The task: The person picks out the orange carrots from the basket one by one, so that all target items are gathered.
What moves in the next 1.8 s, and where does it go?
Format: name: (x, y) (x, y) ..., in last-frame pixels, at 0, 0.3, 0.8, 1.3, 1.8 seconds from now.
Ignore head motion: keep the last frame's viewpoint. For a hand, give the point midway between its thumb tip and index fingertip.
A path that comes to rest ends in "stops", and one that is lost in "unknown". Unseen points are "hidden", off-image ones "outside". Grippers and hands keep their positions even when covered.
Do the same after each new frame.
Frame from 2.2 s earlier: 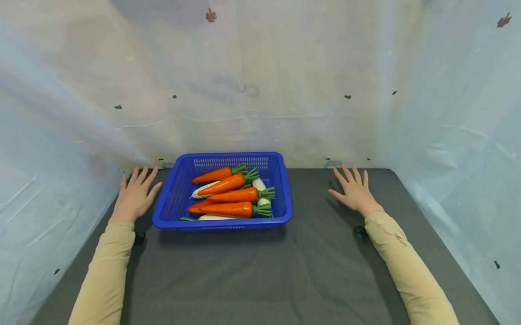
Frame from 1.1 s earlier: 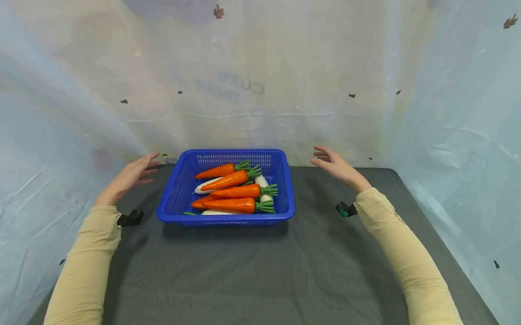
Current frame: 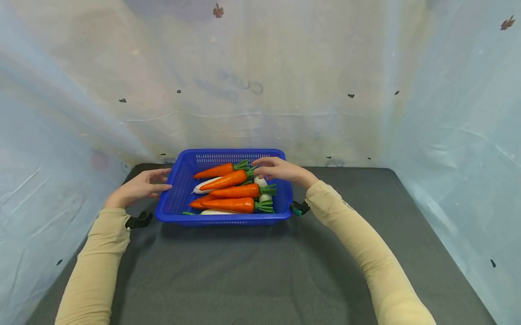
right hand: (250, 169) (242, 174) (240, 180) (243, 189) (243, 192)

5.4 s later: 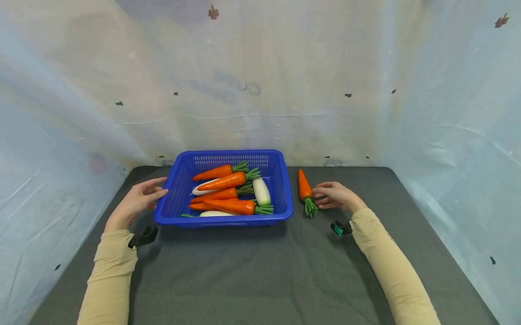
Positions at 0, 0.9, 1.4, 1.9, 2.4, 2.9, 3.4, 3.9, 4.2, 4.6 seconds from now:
orange carrot with green top: (235, 207) (235, 207) (235, 207) (235, 207) (235, 207) (235, 207) (233, 211) (234, 212) (234, 211) (236, 193)
right hand: (312, 189) (274, 160) (245, 175) (236, 192) (234, 198) (235, 207) (237, 208) (237, 209) (237, 208) (239, 192)

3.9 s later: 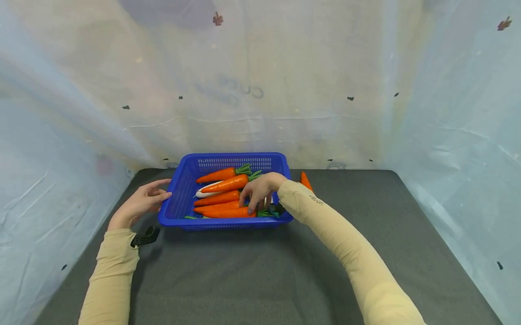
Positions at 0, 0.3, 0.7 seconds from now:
orange carrot with green top: (236, 213) (237, 212) (238, 195)
right hand: (240, 211) (240, 210) (241, 194)

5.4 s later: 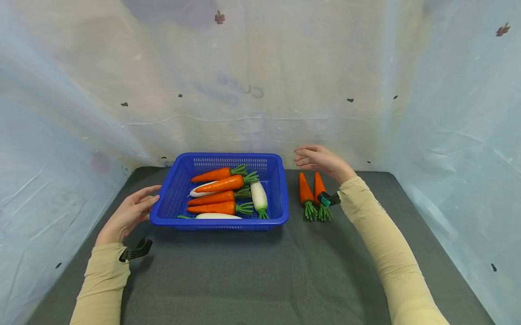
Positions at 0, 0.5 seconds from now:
right hand: (293, 151) (258, 160)

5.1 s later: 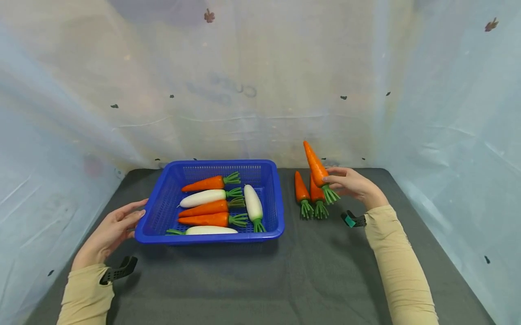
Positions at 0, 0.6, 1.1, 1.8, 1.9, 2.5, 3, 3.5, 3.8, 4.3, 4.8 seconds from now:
orange carrot with green top: (318, 170) (334, 184) (333, 193) stops
right hand: (321, 175) (338, 188) (336, 197) (332, 194) (333, 194) (339, 192) (336, 167) (290, 162) (258, 170) (224, 189) (210, 202)

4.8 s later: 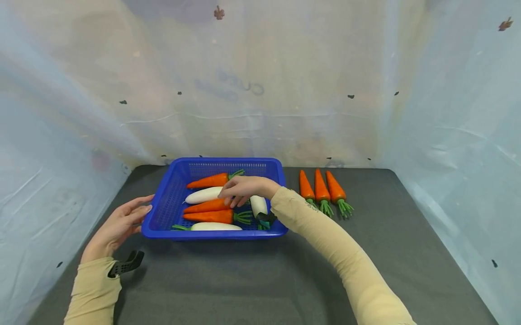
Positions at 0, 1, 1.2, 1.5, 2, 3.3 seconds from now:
orange carrot with green top: (216, 217) (217, 216) (217, 216) (219, 217) (218, 217) (226, 196)
right hand: (215, 199) (218, 209) (218, 210) (221, 211) (222, 214) (229, 196)

